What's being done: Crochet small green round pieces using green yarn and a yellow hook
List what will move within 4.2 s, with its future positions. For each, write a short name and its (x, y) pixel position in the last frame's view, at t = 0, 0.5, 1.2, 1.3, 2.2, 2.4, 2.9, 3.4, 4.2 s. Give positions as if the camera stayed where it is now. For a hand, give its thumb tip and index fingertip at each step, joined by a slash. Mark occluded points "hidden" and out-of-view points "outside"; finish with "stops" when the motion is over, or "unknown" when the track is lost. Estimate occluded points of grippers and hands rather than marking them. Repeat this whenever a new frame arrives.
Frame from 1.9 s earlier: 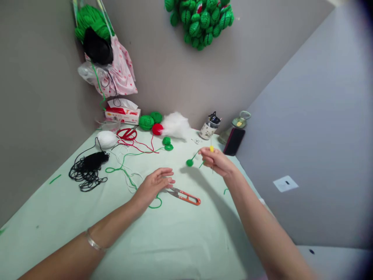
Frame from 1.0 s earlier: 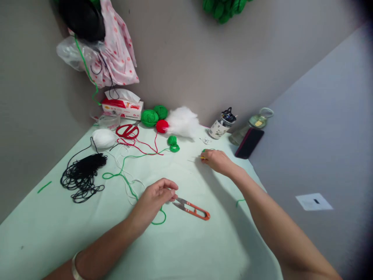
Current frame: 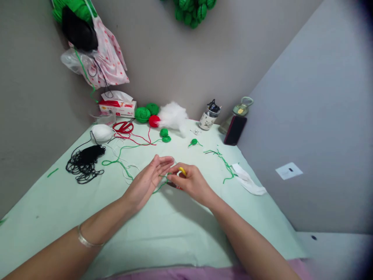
yellow crochet hook: (182, 171) (193, 163) (191, 170) (195, 166) (194, 165) (187, 170) (189, 169) (190, 169) (203, 170)
green yarn strand with stitched end: (160, 186) (168, 172) (163, 165) (169, 163) (169, 166) (166, 172) (173, 168) stops
left hand: (159, 154)/(172, 159) (167, 160)/(168, 166) (147, 146)/(147, 152) (151, 151)/(146, 143) (171, 167)/(173, 169) (172, 171)/(171, 172) (173, 172)/(172, 171) (175, 172)/(173, 175) (172, 170)/(169, 173)
right hand: (167, 175)/(169, 179) (177, 165)/(180, 167) (177, 179)/(179, 181) (178, 171)/(180, 174) (179, 166)/(179, 167) (170, 177)/(171, 177) (170, 171)/(175, 171) (170, 169)/(175, 171) (202, 152)/(190, 171)

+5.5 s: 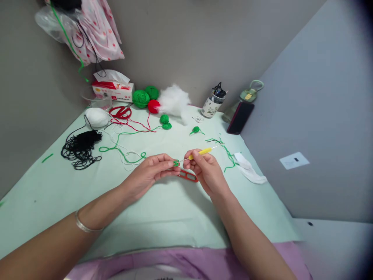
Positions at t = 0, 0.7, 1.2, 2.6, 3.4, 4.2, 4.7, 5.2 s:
yellow crochet hook: (200, 153) (218, 165) (234, 188) (233, 193) (198, 220) (232, 186) (206, 217) (227, 185)
green yarn strand with stitched end: (176, 163) (190, 172) (194, 180) (185, 176) (183, 177) (185, 183) (183, 177) (185, 180)
left hand: (177, 162)/(175, 166) (179, 148)/(174, 167) (187, 166)/(199, 170) (189, 176)/(191, 167) (189, 179)/(189, 163) (189, 182)/(190, 171) (190, 179)/(191, 168) (190, 181)/(190, 168)
right hand: (192, 149)/(186, 158) (201, 163)/(195, 164) (210, 181)/(206, 181) (206, 183)/(200, 179) (190, 194)/(177, 188) (210, 182)/(202, 184) (193, 191)/(184, 183) (205, 180)/(199, 180)

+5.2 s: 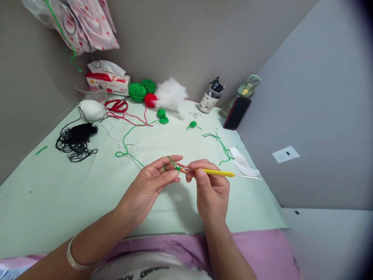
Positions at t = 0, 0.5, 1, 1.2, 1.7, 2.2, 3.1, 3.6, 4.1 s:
yellow crochet hook: (217, 173) (219, 168) (215, 172) (218, 171) (217, 175) (216, 187) (217, 192) (194, 202) (213, 176)
right hand: (196, 169)/(191, 168) (206, 166)/(199, 169) (196, 168)/(189, 169) (201, 170)/(190, 169) (197, 170)/(188, 170) (194, 176)/(187, 170) (192, 179)/(185, 172) (183, 180)/(174, 173) (192, 172)/(185, 170)

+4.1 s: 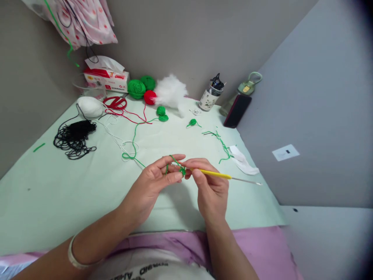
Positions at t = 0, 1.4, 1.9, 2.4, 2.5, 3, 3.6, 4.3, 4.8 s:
yellow crochet hook: (214, 173) (215, 188) (208, 207) (205, 193) (199, 208) (216, 177) (215, 199) (228, 178) (222, 170)
green yarn strand with stitched end: (182, 171) (180, 170) (180, 166) (178, 165) (180, 166) (185, 173) (181, 171) (179, 166) (181, 172)
left hand: (186, 171)/(186, 157) (183, 164)/(182, 154) (181, 164)/(179, 153) (189, 173)/(187, 155) (187, 170)/(189, 158) (188, 173)/(188, 156) (182, 167)/(185, 158) stops
right hand: (192, 169)/(185, 167) (192, 177)/(184, 172) (190, 180)/(183, 173) (187, 176)/(179, 169) (186, 180)/(180, 172) (195, 169)/(189, 168) (192, 179)/(183, 174) (203, 170)/(197, 167) (207, 169)/(196, 168)

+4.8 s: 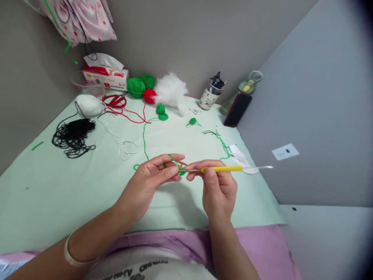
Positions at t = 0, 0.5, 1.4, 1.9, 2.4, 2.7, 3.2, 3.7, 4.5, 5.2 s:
yellow crochet hook: (223, 169) (224, 171) (218, 174) (189, 203) (211, 186) (225, 172) (208, 175) (207, 172) (207, 173) (210, 168)
left hand: (183, 165)/(185, 157) (184, 167)/(186, 155) (188, 171)/(190, 160) (183, 167)/(184, 155) (187, 169)/(187, 158) (181, 165)/(184, 160) (186, 172)/(187, 161) (185, 169)/(187, 163) (186, 173)/(187, 156) (186, 181)/(191, 166)
right hand: (208, 168)/(196, 168) (205, 167)/(194, 167) (196, 167)/(189, 166) (183, 179)/(170, 173) (188, 174)/(181, 168) (206, 167)/(199, 165) (184, 171)/(187, 168) (182, 170)/(187, 169) (180, 176)/(188, 169) (188, 171)/(195, 171)

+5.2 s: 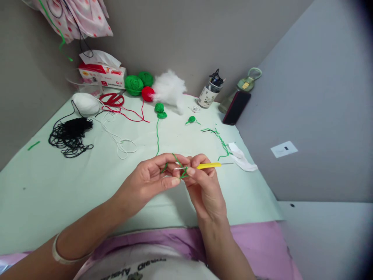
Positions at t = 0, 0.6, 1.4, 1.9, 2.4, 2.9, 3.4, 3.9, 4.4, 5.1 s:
yellow crochet hook: (208, 166) (207, 170) (203, 168) (202, 169) (203, 168) (202, 168) (202, 166) (197, 168) (196, 166) (194, 167)
green yarn strand with stitched end: (184, 174) (178, 169) (174, 169) (174, 170) (175, 169) (174, 169) (174, 167) (171, 167) (172, 174) (169, 169)
left hand: (183, 179)/(189, 164) (179, 168)/(182, 154) (172, 163)/(178, 153) (177, 168)/(180, 155) (178, 167)/(179, 152) (176, 167)/(179, 154) (176, 164)/(178, 152) (173, 167)/(176, 155) (171, 170)/(176, 167) (168, 169)/(171, 166)
right hand: (186, 169)/(193, 169) (179, 167)/(187, 168) (176, 166)/(184, 166) (175, 167)/(181, 167) (176, 166)/(183, 166) (176, 166)/(183, 167) (176, 166)/(183, 165) (170, 167)/(176, 167) (174, 171)/(182, 171) (167, 172)/(175, 167)

